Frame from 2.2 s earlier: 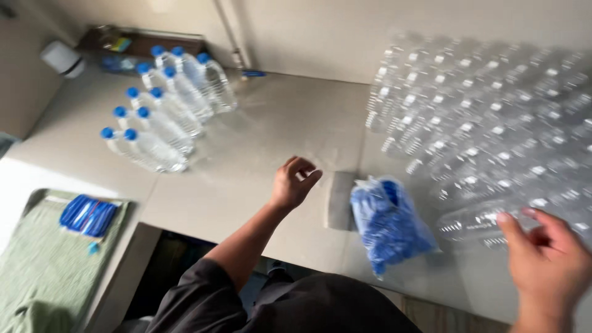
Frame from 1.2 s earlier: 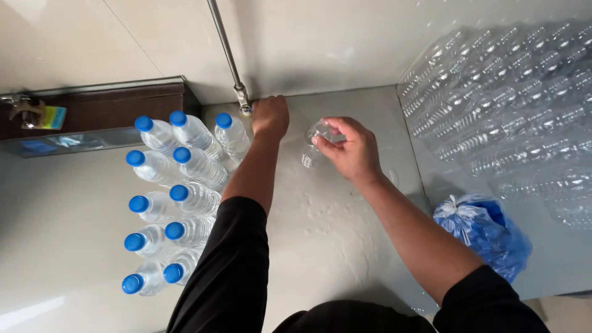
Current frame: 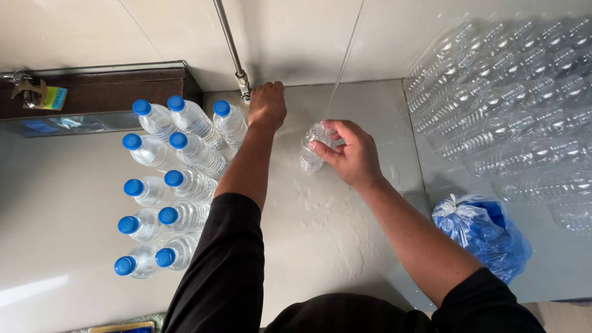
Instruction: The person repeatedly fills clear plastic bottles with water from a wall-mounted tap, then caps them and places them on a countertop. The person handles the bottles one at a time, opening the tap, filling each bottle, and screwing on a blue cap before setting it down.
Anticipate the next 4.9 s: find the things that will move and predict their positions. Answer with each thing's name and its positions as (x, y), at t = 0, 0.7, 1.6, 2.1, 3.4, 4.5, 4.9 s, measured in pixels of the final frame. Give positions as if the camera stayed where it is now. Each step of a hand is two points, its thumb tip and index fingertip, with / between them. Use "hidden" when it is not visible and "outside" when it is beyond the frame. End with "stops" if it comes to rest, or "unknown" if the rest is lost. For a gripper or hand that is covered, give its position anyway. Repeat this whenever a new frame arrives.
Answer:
grey rectangular sponge: (418, 237) (418, 237) (418, 237) (405, 210) (342, 262) (310, 249) (358, 166)
left hand: (281, 95)/(279, 98) (280, 96)/(280, 97) (279, 98)/(282, 90) (279, 103)/(279, 92) (276, 110)/(280, 95) (333, 162)/(303, 117) (329, 158)/(316, 121)
right hand: (312, 144)/(324, 126) (313, 154)/(327, 124) (363, 183)/(379, 152) (394, 229)/(411, 204) (350, 277)/(336, 263) (315, 266)/(302, 257) (359, 184)/(355, 173)

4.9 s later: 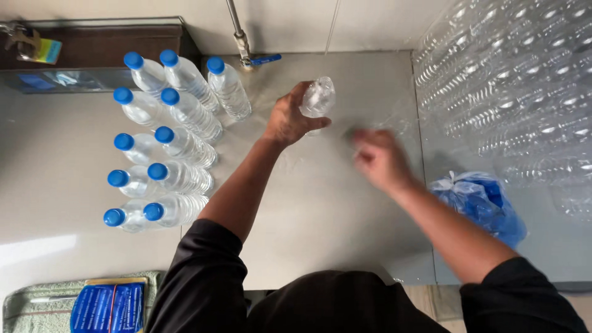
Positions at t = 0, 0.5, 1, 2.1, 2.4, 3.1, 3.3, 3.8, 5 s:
grey rectangular sponge: (359, 139) (357, 133) (354, 151) (371, 178) (379, 175) stops
left hand: (328, 125)/(316, 85) (324, 126)/(313, 90) (269, 117)/(265, 103) (275, 117)/(275, 108) (276, 60)/(282, 51) (269, 60)/(270, 65) (268, 58)/(266, 62) (261, 62)/(272, 55) (260, 65)/(270, 58)
right hand: (357, 155)/(354, 143) (357, 144)/(351, 132) (353, 171)/(349, 158) (364, 184)/(362, 165) (323, 160)/(349, 116) (300, 133)/(312, 110) (301, 133)/(313, 111) (302, 136)/(312, 111) (303, 133)/(310, 103)

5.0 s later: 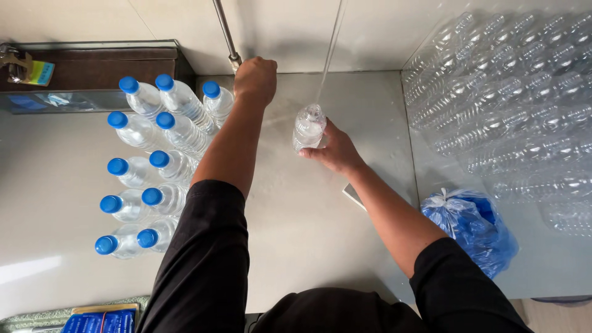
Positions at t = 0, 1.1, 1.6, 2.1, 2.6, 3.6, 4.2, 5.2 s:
left hand: (257, 85)/(267, 78) (257, 83)/(266, 78) (256, 84)/(264, 81) (255, 85)/(265, 79) (255, 85)/(265, 79) (261, 87)/(267, 83) (271, 99)/(272, 94) (270, 89)/(274, 81)

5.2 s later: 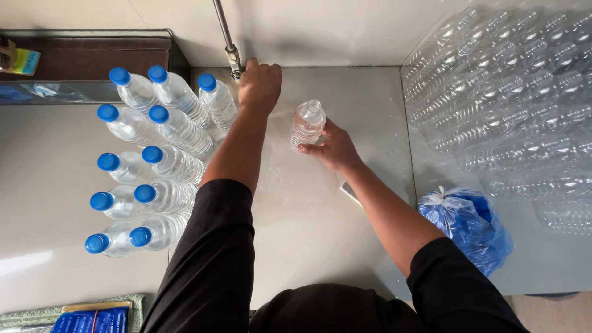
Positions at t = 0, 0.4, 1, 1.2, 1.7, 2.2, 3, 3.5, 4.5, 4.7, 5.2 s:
blue bottle cap: hidden hidden hidden hidden hidden hidden (488, 204) (320, 113) (318, 107) stops
blue tap lever: hidden hidden (243, 78) (256, 79) stops
left hand: (267, 83)/(271, 75) (268, 79)/(271, 75) (258, 94)/(268, 79) (265, 108)/(277, 77) (346, 220)/(346, 203) (340, 238)/(336, 224) (301, 158)/(289, 133) (335, 140)/(311, 97) (328, 138)/(315, 110) stops
right hand: (298, 148)/(305, 124) (298, 149)/(304, 126) (340, 189)/(346, 166) (406, 239)/(409, 211) (492, 219)/(485, 212) (488, 203)/(485, 199) (485, 212)/(483, 196) (325, 124)/(316, 105) (305, 110)/(335, 105) (302, 127)/(333, 105) (306, 113)/(336, 106)

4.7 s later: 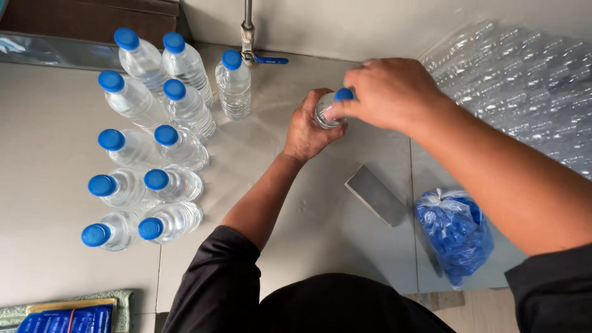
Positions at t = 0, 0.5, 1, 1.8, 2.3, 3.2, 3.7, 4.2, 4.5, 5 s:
clear plastic bottle: (329, 109) (330, 112) (351, 147) (371, 115) (366, 166) (242, 127) (223, 98) stops
blue bottle cap: (344, 95) (340, 97) (394, 119) (410, 135) (420, 146) (241, 104) (222, 79) stops
left hand: (342, 129)/(332, 98) (343, 131)/(333, 100) (308, 108)/(355, 116) (329, 112)/(330, 113) (351, 145)/(355, 151) (273, 181)/(260, 173) (240, 130)/(235, 141) (243, 133)/(235, 137) (246, 144)/(240, 145) (305, 175)/(302, 171)
right hand: (327, 115)/(357, 95) (328, 100)/(358, 97) (373, 114)/(410, 110) (434, 67)/(445, 104) (404, 142)/(426, 145) (228, 107)/(250, 98) (256, 99)/(258, 69) (261, 108)/(251, 81) (364, 184)/(358, 172) (531, 213)/(562, 220)

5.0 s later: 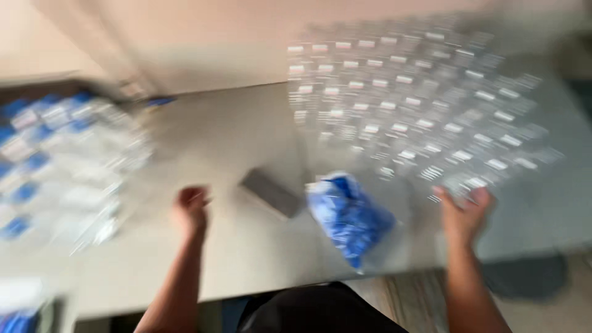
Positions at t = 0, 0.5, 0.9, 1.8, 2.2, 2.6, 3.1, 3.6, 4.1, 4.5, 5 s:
clear plastic bottle: (462, 188) (337, 184) (187, 126) (189, 133) stops
left hand: (203, 194)/(201, 191) (191, 121)/(185, 115) (179, 107)/(180, 110) (170, 105)/(173, 105) stops
right hand: (438, 189)/(477, 189) (319, 199)/(334, 182) (172, 146)/(194, 120) (177, 148)/(194, 126) (180, 150)/(193, 127) stops

